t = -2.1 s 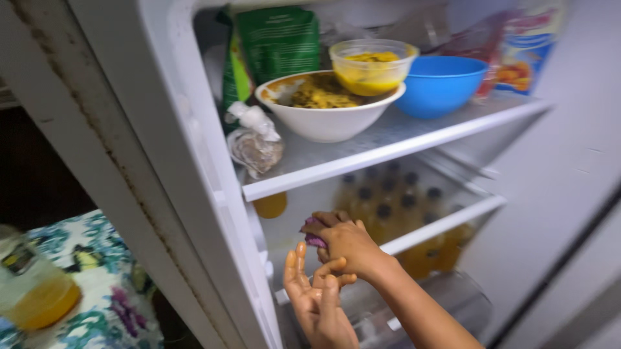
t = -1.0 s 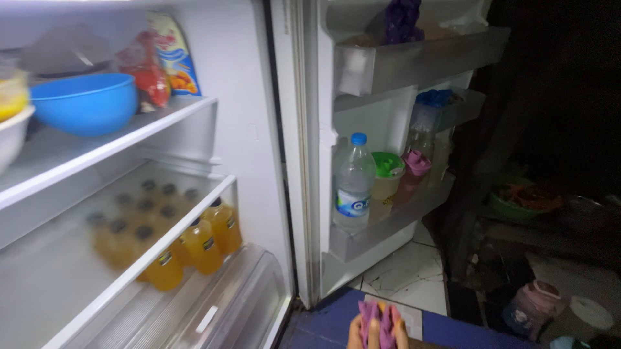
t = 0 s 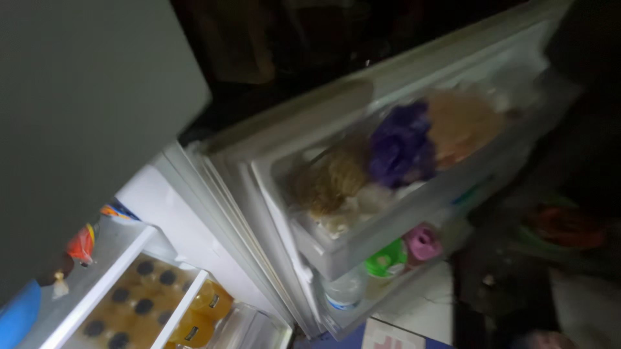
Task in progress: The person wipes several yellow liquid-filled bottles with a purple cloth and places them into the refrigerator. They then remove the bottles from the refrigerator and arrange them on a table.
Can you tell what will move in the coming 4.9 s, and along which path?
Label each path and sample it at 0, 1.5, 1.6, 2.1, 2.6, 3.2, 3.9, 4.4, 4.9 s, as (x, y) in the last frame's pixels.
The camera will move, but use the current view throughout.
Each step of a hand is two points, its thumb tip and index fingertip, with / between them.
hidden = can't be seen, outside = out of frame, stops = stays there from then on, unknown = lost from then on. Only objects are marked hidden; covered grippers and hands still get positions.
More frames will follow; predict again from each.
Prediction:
lower refrigerator door: (398, 194) (419, 207) (423, 210) (459, 270) (478, 311) (452, 290) outside outside outside
left hand: (384, 333)/(377, 324) (470, 292)/(399, 231) (460, 304)/(388, 243) outside/(355, 306) outside/(357, 346) outside unknown
right hand: (364, 319)/(349, 313) (471, 234)/(453, 201) (469, 244)/(455, 204) outside/(467, 313) outside outside unknown

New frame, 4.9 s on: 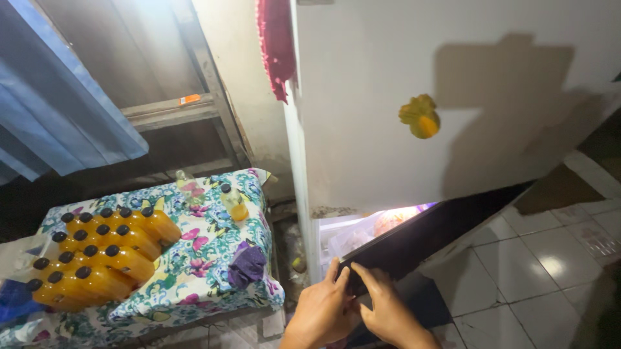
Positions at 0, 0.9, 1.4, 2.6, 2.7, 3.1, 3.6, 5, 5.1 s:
pinkish-purple cloth: (360, 310) (310, 237) (296, 254) (221, 300) (219, 295) (235, 252) (244, 250) stops
lower refrigerator door: (427, 247) (410, 241) (366, 257) stops
left hand: (353, 309)/(344, 267) (307, 246)/(293, 217) (298, 242)/(286, 237) (184, 325)/(171, 318) (186, 321)/(172, 313) (197, 287)/(184, 283) (177, 238)/(163, 236) (124, 241)/(119, 229) (123, 242)/(121, 233)
right hand: (358, 303)/(356, 265) (314, 230)/(318, 225) (307, 260)/(308, 235) (212, 306)/(210, 297) (207, 299)/(206, 290) (222, 249)/(232, 232) (179, 228)/(179, 211) (135, 233)/(124, 215) (133, 232)/(121, 215)

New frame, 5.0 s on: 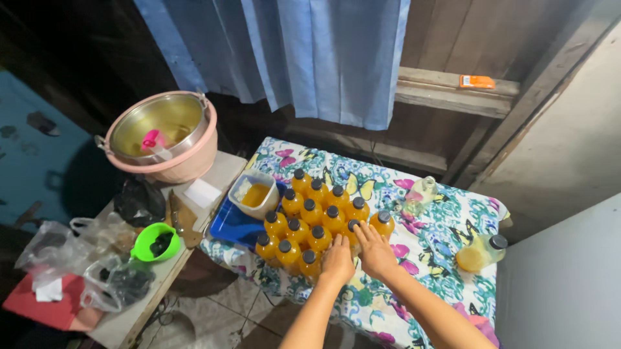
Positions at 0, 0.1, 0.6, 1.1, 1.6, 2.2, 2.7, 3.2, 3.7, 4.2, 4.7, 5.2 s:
black-capped bottle of yellow liquid: (337, 249) (337, 249) (336, 252) (347, 266) (389, 281) outside outside hidden hidden hidden hidden outside
black-capped bottle of yellow liquid: (352, 233) (352, 233) (356, 240) (369, 258) (423, 297) outside outside hidden hidden hidden hidden outside
left hand: (349, 258)/(345, 238) (347, 258)/(345, 243) (350, 259)/(346, 251) (348, 267)/(348, 259) (394, 282)/(392, 276) outside outside unknown
right hand: (363, 255)/(357, 226) (361, 252)/(353, 224) (360, 256)/(354, 231) (375, 261)/(375, 248) (426, 297)/(431, 284) outside outside unknown

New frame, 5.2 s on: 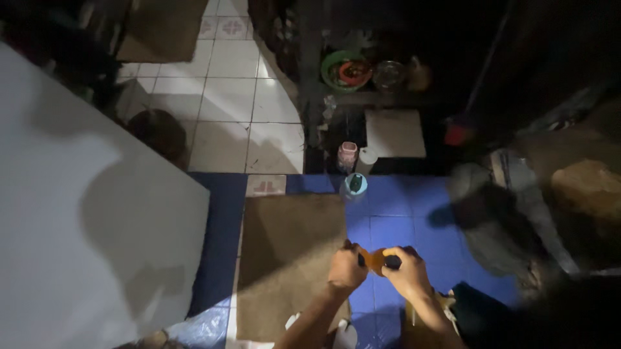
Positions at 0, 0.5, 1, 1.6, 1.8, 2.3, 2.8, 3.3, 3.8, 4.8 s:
black-capped bottle of yellow liquid: (362, 259) (356, 243) (354, 236) (356, 235) (356, 234) (357, 235) hidden hidden hidden hidden
black-capped bottle of yellow liquid: (382, 262) (369, 246) (365, 238) (365, 238) (366, 237) (367, 238) hidden hidden hidden hidden
left hand: (365, 260)/(364, 253) (358, 245)/(359, 241) (357, 240)/(355, 233) (356, 238)/(355, 233) (357, 237)/(356, 230) (359, 242)/(356, 231) (357, 228)/(353, 213) (345, 212)/(329, 186) (250, 201)/(213, 167) outside
right hand: (384, 264)/(387, 249) (370, 248)/(372, 237) (366, 240)/(368, 231) (366, 240)/(367, 231) (367, 240)/(368, 230) (368, 238)/(370, 229) (361, 228)/(368, 213) (348, 210)/(365, 188) (263, 206)/(275, 158) outside

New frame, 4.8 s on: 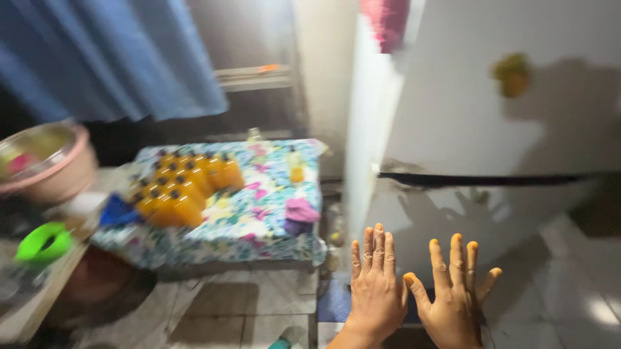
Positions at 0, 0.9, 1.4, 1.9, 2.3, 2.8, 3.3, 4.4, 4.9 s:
black-capped bottle of yellow liquid: hidden (176, 194) (176, 194) (176, 194) (176, 194) (176, 194) (172, 199) (227, 162) (282, 170)
black-capped bottle of yellow liquid: hidden (184, 179) (184, 179) (184, 179) (184, 179) (184, 179) (176, 184) (240, 163) (293, 179)
left hand: (402, 278)/(384, 233) (232, 219)/(195, 196) (210, 183)/(172, 170) (203, 172)/(167, 160) (178, 174)/(164, 164) (177, 197)/(175, 195) (177, 198)/(179, 198) (222, 164)/(223, 159) (276, 173)/(280, 168)
right hand: (408, 276)/(434, 241) (230, 219)/(232, 185) (211, 185)/(204, 155) (204, 173)/(195, 146) (186, 167)/(181, 148) (174, 186)/(165, 173) (181, 190)/(175, 180) (241, 162)/(243, 154) (295, 175)/(301, 167)

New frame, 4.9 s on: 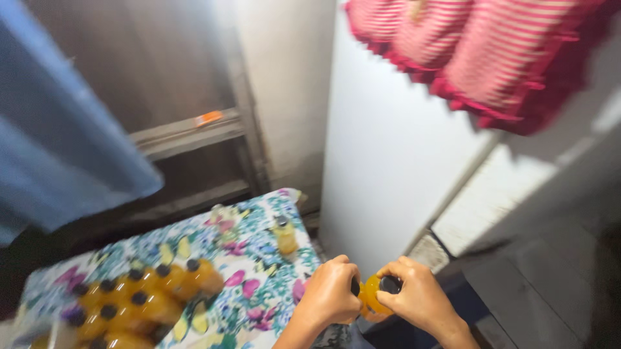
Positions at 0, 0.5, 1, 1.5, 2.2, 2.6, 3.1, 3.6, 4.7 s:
black-capped bottle of yellow liquid: (358, 289) (470, 326) outside outside outside outside outside outside outside
black-capped bottle of yellow liquid: (376, 296) (486, 348) outside outside outside hidden hidden outside outside
left hand: (353, 300)/(353, 287) (461, 332)/(469, 317) outside outside outside outside outside outside outside
right hand: (382, 291)/(379, 273) outside/(496, 323) outside outside unknown

